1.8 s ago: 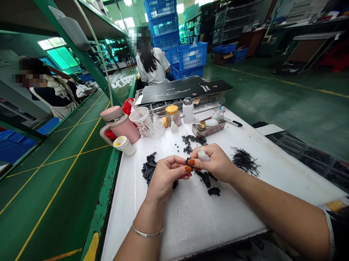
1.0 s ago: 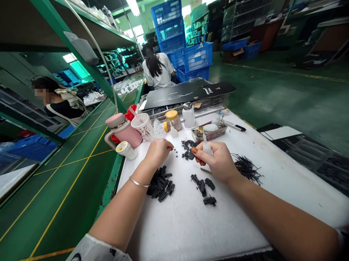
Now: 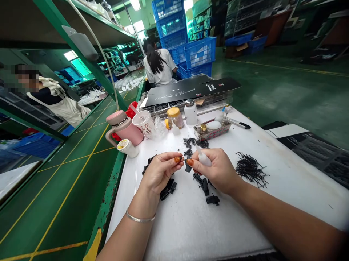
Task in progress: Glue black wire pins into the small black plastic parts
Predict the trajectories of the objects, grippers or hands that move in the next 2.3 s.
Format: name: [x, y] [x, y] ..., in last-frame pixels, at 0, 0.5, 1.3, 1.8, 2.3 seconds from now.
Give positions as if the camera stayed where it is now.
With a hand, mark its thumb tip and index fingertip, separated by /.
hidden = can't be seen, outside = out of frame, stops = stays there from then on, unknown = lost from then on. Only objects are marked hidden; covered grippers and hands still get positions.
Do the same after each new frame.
small white glue bottle: [204, 158] [202, 160] [200, 165] stops

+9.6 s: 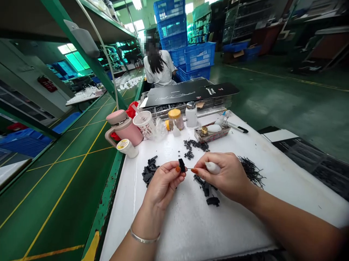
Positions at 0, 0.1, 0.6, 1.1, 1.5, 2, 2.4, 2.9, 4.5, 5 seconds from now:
small white glue bottle: [213, 167] [211, 171] [201, 177] [201, 181] [205, 170] [208, 152] [214, 153] [212, 155] [218, 142] [197, 166]
curved black plastic part: [182, 165] [182, 167] [185, 169] [186, 170] [185, 171] [187, 172] [186, 172] [186, 173] [185, 174] [188, 173]
left hand: [183, 167]/[182, 164] [184, 169]/[182, 165] [185, 171]/[184, 166] [186, 174]/[184, 169] [186, 175]/[184, 169] [187, 176]/[186, 173] stops
right hand: [194, 169]/[198, 173] [194, 171]/[197, 174] [193, 174]/[193, 176] [194, 177]/[195, 180] [190, 175]/[196, 174] [203, 153]/[198, 144] [207, 157]/[208, 152] [204, 157]/[207, 156] [218, 139]/[215, 142] [190, 175]/[192, 171]

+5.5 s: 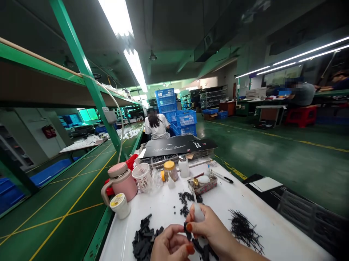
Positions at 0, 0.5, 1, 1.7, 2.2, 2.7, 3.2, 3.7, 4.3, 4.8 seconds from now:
small white glue bottle: [198, 213] [197, 221] [201, 215] [227, 179] [224, 179] [222, 180] [216, 190] [212, 196] [221, 183] [215, 189]
curved black plastic part: [187, 230] [184, 230] [189, 225] [214, 182] [212, 182] [210, 184] [205, 195] [199, 203] [209, 188] [203, 196]
left hand: [192, 241]/[187, 233] [186, 238]/[186, 231] [183, 235]/[182, 225] [224, 247]/[228, 249] [228, 228]/[231, 233] [225, 226]/[229, 229] [192, 210]/[189, 209] [190, 229]/[192, 235] [215, 219]/[215, 222] [171, 214]/[176, 216]
right hand: [186, 225]/[191, 220] [186, 227]/[190, 231] [189, 222]/[194, 226] [215, 179]/[216, 183] [214, 179]/[214, 183] [211, 180]/[213, 185] [204, 193]/[208, 198] [199, 200]/[204, 204] [210, 183]/[213, 189] [203, 190]/[206, 196]

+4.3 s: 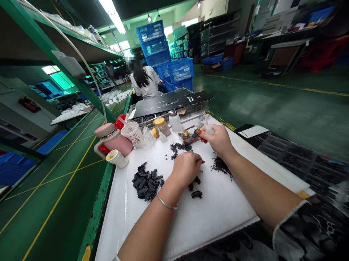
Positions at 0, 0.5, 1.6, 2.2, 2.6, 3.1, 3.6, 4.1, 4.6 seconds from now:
small white glue bottle: [208, 129] [202, 135] [191, 155] [189, 165] [189, 166] [188, 167] [187, 171] stops
curved black plastic part: [195, 135] [190, 142] [178, 164] [175, 171] [176, 172] [175, 172] [178, 165] stops
left hand: [200, 159]/[200, 161] [163, 160]/[167, 161] [168, 161]/[166, 159] [173, 166]/[168, 165] [174, 167]/[170, 166] [175, 166]/[171, 167] [172, 164]/[172, 162] stops
right hand: [196, 130]/[200, 136] [189, 138]/[193, 142] [178, 161]/[185, 164] [178, 169]/[181, 172] [179, 170]/[180, 172] [181, 170]/[180, 172] [184, 168]/[184, 169] stops

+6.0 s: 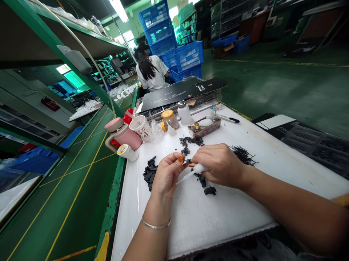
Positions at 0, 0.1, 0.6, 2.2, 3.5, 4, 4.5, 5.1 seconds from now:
small white glue bottle: [199, 168] [199, 168] [201, 169] [203, 163] hidden hidden hidden [206, 165]
curved black plastic part: [188, 162] [188, 161] [189, 162] [189, 162] hidden hidden [179, 167] [205, 177]
left hand: [186, 159]/[184, 158] [186, 160]/[184, 158] [186, 162]/[186, 160] [186, 159]/[184, 159] [177, 166]/[182, 157] [170, 172]/[178, 159] [175, 169]/[181, 160] [152, 152]/[152, 149]

